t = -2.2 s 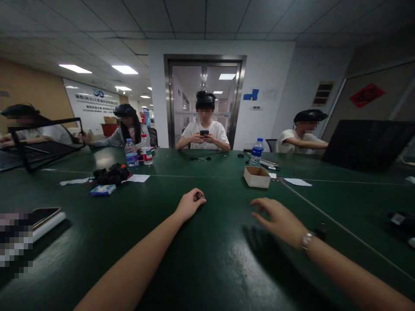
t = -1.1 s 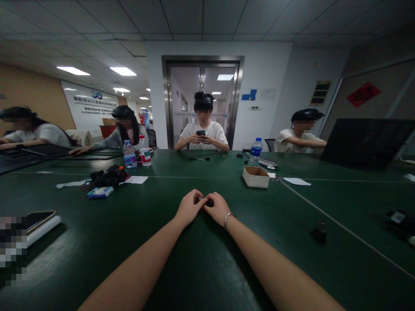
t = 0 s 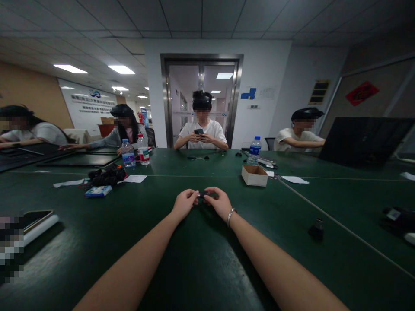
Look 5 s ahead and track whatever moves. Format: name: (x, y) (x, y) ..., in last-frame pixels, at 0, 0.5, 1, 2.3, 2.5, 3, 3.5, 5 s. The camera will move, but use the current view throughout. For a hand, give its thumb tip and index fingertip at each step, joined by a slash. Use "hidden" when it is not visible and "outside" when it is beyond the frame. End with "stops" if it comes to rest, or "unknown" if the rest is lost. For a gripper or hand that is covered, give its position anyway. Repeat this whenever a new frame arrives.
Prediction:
left hand: (199, 192)/(199, 196) (198, 190)/(197, 200) (198, 189)/(196, 202) (195, 189)/(193, 203) (194, 187)/(192, 203) (196, 190)/(196, 197) (199, 193)/(197, 187) (197, 192)/(197, 197)

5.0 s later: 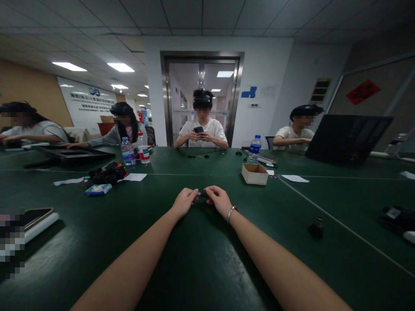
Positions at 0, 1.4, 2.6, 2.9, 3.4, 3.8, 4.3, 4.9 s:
left hand: (198, 190)/(198, 195) (198, 190)/(198, 201) (200, 193)/(198, 197) (200, 193)/(198, 196) (199, 192)/(198, 197) (199, 193)/(199, 191) (200, 194)/(197, 186) (197, 196)/(196, 190)
right hand: (206, 190)/(205, 191) (205, 191)/(204, 191) (206, 193)/(204, 190) (206, 194)/(205, 191) (206, 195)/(206, 191) (206, 196)/(206, 192) stops

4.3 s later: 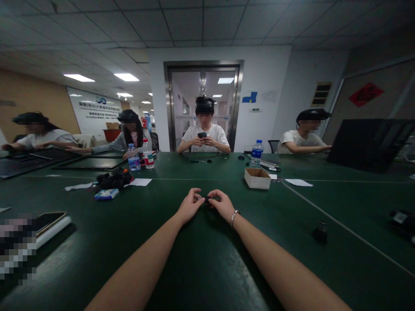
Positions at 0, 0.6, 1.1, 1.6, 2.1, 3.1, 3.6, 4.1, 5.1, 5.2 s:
small black plug adapter: (207, 201) (205, 199) (206, 200) (206, 200) (207, 199) (204, 197) (111, 202) (87, 212) (78, 215) (77, 215)
left hand: (203, 199)/(201, 191) (201, 200)/(199, 195) (200, 200)/(200, 196) (201, 198)/(201, 198) (201, 197)/(201, 197) (198, 190)/(200, 185) (114, 203)/(115, 199) (90, 211)/(88, 209) (86, 212)/(80, 209) (87, 213)/(79, 208)
right hand: (209, 200)/(209, 197) (207, 202)/(204, 197) (208, 204)/(203, 197) (209, 205)/(203, 197) (208, 204)/(204, 196) (200, 205)/(200, 193) (203, 206)/(200, 201) (205, 206)/(202, 202) (318, 207)/(321, 203) (320, 211)/(324, 205)

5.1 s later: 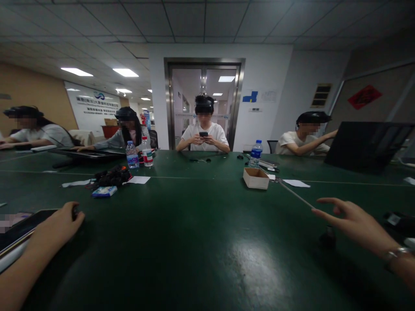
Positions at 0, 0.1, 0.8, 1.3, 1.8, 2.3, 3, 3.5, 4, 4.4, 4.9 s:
small black plug adapter: (329, 238) (329, 238) (235, 210) (217, 207) (216, 206) (215, 205) (212, 202) stops
right hand: (315, 208)/(317, 204) (317, 212)/(321, 206) (232, 218)/(232, 213) (215, 216)/(214, 210) (207, 211)/(210, 209) (209, 211)/(208, 209) (210, 206)/(210, 200) (212, 204)/(212, 197) (213, 203)/(213, 195) (213, 201)/(213, 195) (214, 198)/(213, 198)

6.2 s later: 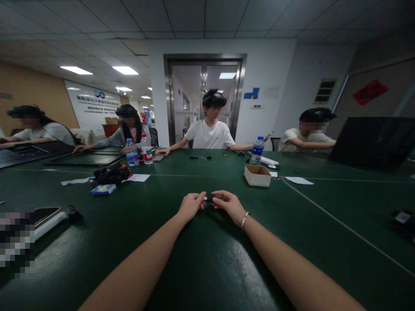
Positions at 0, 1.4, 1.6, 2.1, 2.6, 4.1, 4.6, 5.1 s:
left hand: (206, 192)/(205, 204) (207, 200)/(205, 190) (205, 197)/(205, 191) (206, 197)/(205, 190) (205, 199)/(204, 190) (199, 193)/(199, 191) stops
right hand: (213, 200)/(213, 194) (212, 200)/(212, 194) (212, 200)/(212, 194) (212, 200)/(212, 195) (212, 200)/(212, 194) (205, 196)/(205, 191) stops

